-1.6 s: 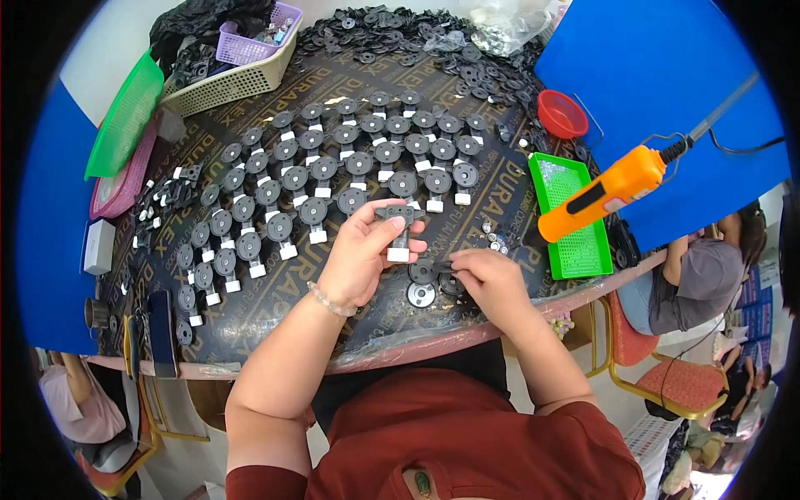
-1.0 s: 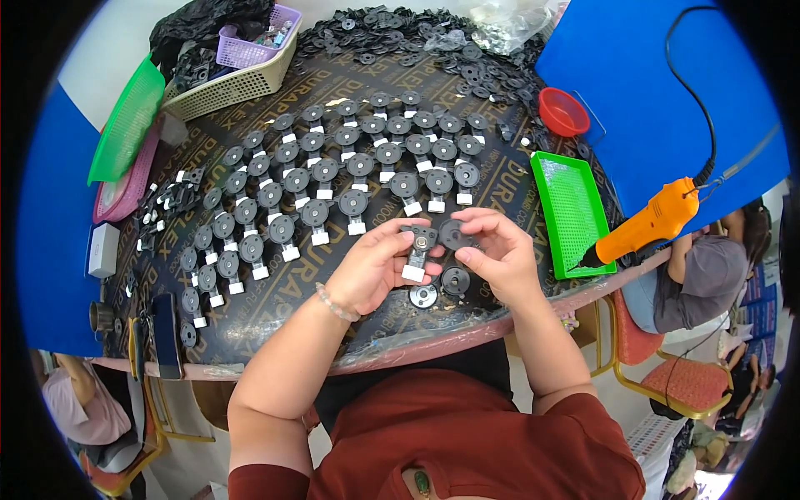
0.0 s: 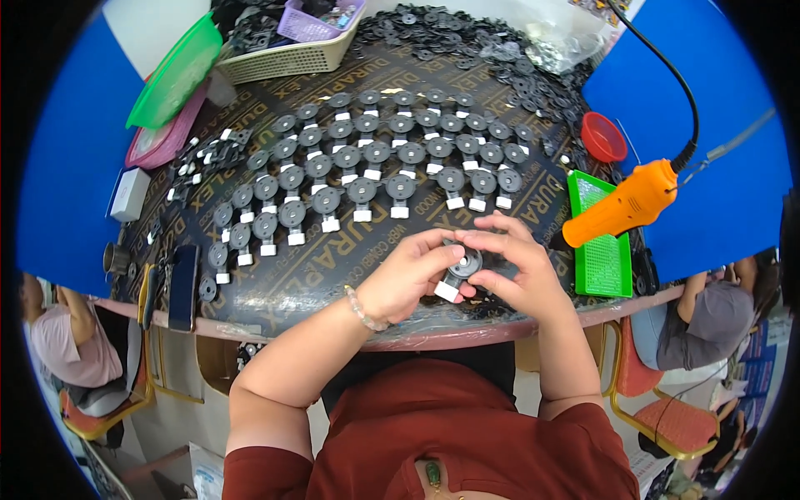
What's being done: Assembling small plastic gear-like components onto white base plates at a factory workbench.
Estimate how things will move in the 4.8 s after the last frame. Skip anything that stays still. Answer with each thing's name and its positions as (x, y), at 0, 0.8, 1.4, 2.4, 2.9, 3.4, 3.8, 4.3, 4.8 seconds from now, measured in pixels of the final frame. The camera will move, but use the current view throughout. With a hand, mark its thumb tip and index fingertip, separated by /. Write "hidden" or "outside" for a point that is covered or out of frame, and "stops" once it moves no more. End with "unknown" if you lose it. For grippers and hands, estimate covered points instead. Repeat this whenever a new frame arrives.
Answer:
black base plate with white tab: (451, 278) (242, 300) (235, 292) stops
black plastic disc: (464, 261) (239, 287) (234, 278) stops
black base plate with white tab: hidden hidden hidden (434, 204) (428, 218) (445, 233) (446, 237) (430, 230) (441, 243)
black plastic disc: (460, 263) (460, 263) (460, 263) (460, 263) (460, 263) (460, 263) (460, 263) (460, 264) (447, 221)
small metal bearing: hidden hidden hidden hidden (528, 254) (495, 243) (450, 225) hidden hidden
left hand: (458, 246)/(471, 242) (245, 286)/(223, 274) (176, 199)/(174, 174) (437, 216)/(436, 178) (431, 227)/(429, 188) (448, 245)/(447, 206) (449, 247)/(449, 211) (436, 220)/(437, 203) (425, 217)/(441, 204)

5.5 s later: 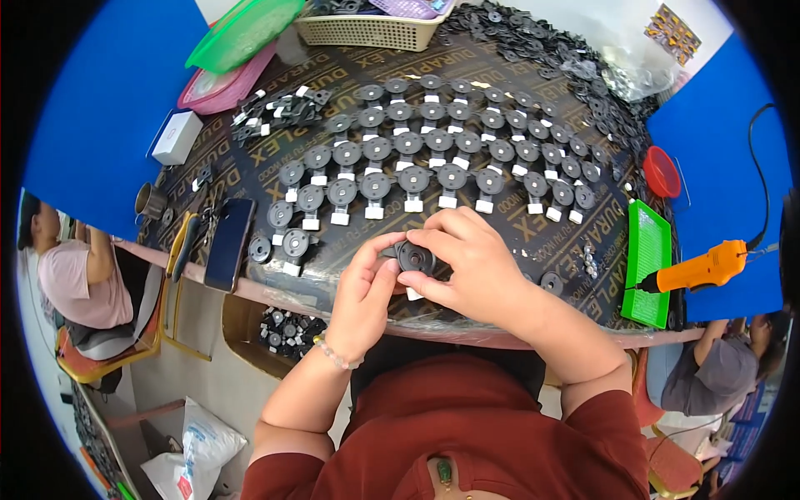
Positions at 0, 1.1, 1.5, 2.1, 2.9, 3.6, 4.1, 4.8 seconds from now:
black base plate with white tab: (414, 278) (360, 287) (366, 288) (372, 260) (354, 247) stops
black plastic disc: (414, 256) (358, 268) (364, 268) (374, 241) (356, 231) stops
black base plate with white tab: hidden hidden hidden hidden (179, 147) (520, 215) (516, 219) (533, 252)
small metal bearing: hidden hidden hidden hidden hidden hidden (579, 276) (550, 242)
left hand: (394, 262)/(404, 237) (342, 278)/(348, 248) (349, 282)/(348, 248) (259, 235)/(255, 205) (184, 158)/(184, 127) (523, 227)/(535, 195) (520, 231)/(530, 198) (539, 259)/(549, 231)
right hand: (411, 279)/(414, 239) (351, 292)/(356, 247) (356, 293)/(360, 250) (359, 260)/(369, 224) (577, 257)/(580, 253) (588, 275)/(590, 276) (581, 283)/(586, 279) (558, 247)/(559, 243)

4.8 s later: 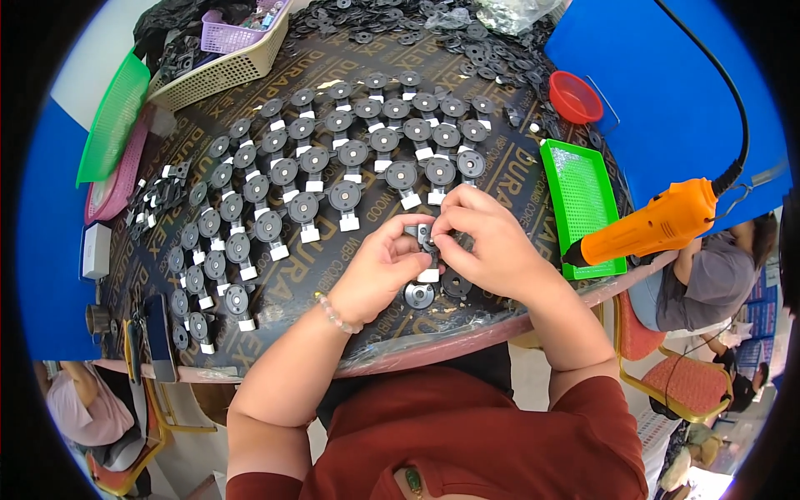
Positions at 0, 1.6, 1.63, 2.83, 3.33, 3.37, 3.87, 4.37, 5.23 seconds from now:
black base plate with white tab: (426, 250) (416, 243) (416, 242) (309, 314) (270, 302) stops
black plastic disc: (456, 284) (419, 221) (419, 221) (296, 295) (266, 284) stops
black base plate with white tab: hidden hidden hidden hidden hidden hidden (126, 213) (383, 217) (409, 245)
left hand: (428, 260)/(434, 222) (398, 223)/(415, 204) (399, 222)/(415, 203) (285, 318)/(271, 279) (137, 250)/(133, 234) (139, 243)/(135, 228) (130, 224)/(127, 207) (375, 219)/(368, 177) (405, 240)/(406, 215)
right hand: (443, 241)/(443, 236) (423, 246)/(420, 198) (423, 245)/(420, 197) (309, 319)/(283, 266) (275, 309)/(268, 265) (277, 310)/(270, 265) (490, 263)/(487, 257) (518, 262)/(520, 241) (499, 250)/(502, 244)

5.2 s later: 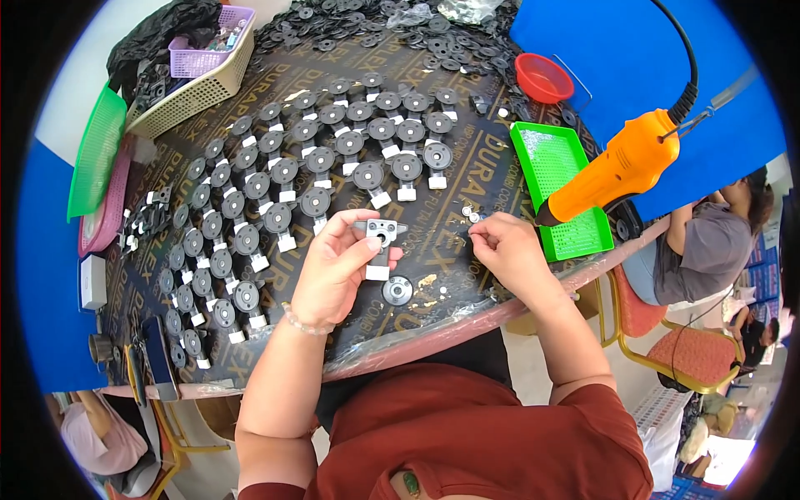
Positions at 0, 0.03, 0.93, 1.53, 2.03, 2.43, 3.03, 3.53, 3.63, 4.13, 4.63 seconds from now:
black base plate with white tab: (380, 244) (380, 243) (387, 243) (358, 235) (361, 228) (361, 228) (382, 242) (367, 278) (355, 291) (292, 290) (278, 292)
black plastic disc: (398, 291) (398, 291) (398, 291) (396, 288) (399, 259) (419, 263) (394, 222) (365, 258) (352, 273) (285, 274) (269, 277)
small metal bearing: (471, 230) (467, 230) (387, 239) (372, 228) (360, 219) (360, 219) hidden hidden hidden hidden hidden
left hand: (375, 239)/(375, 214) (375, 239)/(375, 214) (393, 252)/(386, 214) (359, 224)/(358, 208) (341, 219)/(354, 203) (343, 219)/(354, 203) (366, 228)/(377, 213) (348, 260)/(357, 236) (337, 276)/(342, 251) (168, 323)/(158, 298) (137, 255)/(122, 238)
right hand: (476, 239)/(478, 233) (474, 238)/(476, 232) (395, 236)/(396, 226) (407, 302)/(394, 275) (418, 286)/(404, 266) (430, 278)/(414, 248) (402, 247)/(401, 218) (382, 281)/(357, 242) (371, 293)/(339, 259) (302, 286)/(276, 262) (368, 258)/(351, 226)

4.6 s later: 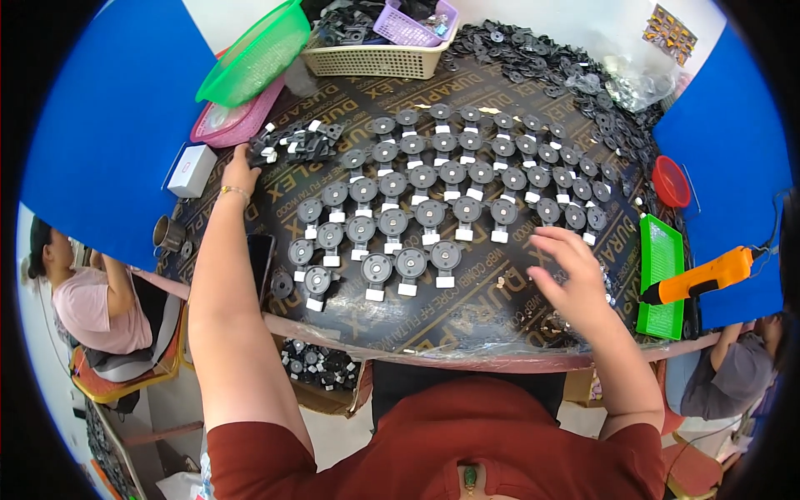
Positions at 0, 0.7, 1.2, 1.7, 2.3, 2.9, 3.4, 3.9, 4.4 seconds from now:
black base plate with white tab: hidden hidden (281, 165) (320, 136) (553, 253) (546, 257) (540, 259) (544, 270) (539, 264)
handful of black plastic discs: hidden hidden hidden hidden hidden hidden (628, 113) (628, 113) (611, 100)
small metal bearing: hidden (588, 274) (621, 265) (627, 251) (586, 246) hidden hidden hidden hidden
left hand: (257, 169)/(248, 146) (268, 191)/(272, 177) (280, 174)/(281, 162) (320, 150)/(312, 135) (550, 265)/(555, 233) (553, 256)/(556, 239) (545, 252)/(551, 241) (546, 264)/(554, 251) (542, 257)/(547, 244)
right hand: (534, 273)/(536, 243) (593, 283)/(594, 278) (621, 270)/(625, 268) (627, 258)/(630, 257) (592, 250)/(594, 249) (621, 208)/(621, 193) (592, 130)/(608, 115) (572, 117)/(587, 91) (595, 120)/(594, 107)

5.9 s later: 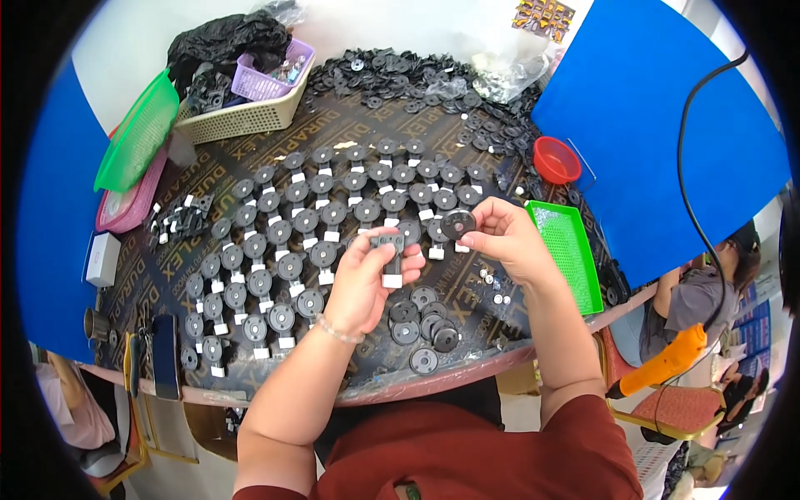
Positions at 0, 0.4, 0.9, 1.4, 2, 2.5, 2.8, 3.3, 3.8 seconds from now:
black base plate with white tab: (390, 255) (394, 255) (406, 258) (410, 269) (504, 226) (486, 210) stops
black plastic disc: (458, 225) (502, 195) (434, 237) (411, 250) (505, 213) (488, 197) stops
black base plate with white tab: hidden hidden hidden hidden hidden hidden hidden (142, 229) (359, 234)
left hand: (388, 244)/(395, 230) (393, 245)/(399, 231) (392, 249)/(406, 233) (393, 249)/(407, 231) (412, 262)/(417, 235) (427, 310)/(439, 274) (191, 224)/(195, 204) (142, 235)/(141, 229) (313, 219)/(337, 199)
right hand: (463, 242)/(470, 226) (505, 211)/(513, 204) (435, 261)/(438, 222) (413, 274)/(409, 233) (498, 222)/(501, 195) (484, 211)/(490, 185) (502, 226)/(506, 194) (508, 256)/(509, 242) (486, 274)/(488, 272)

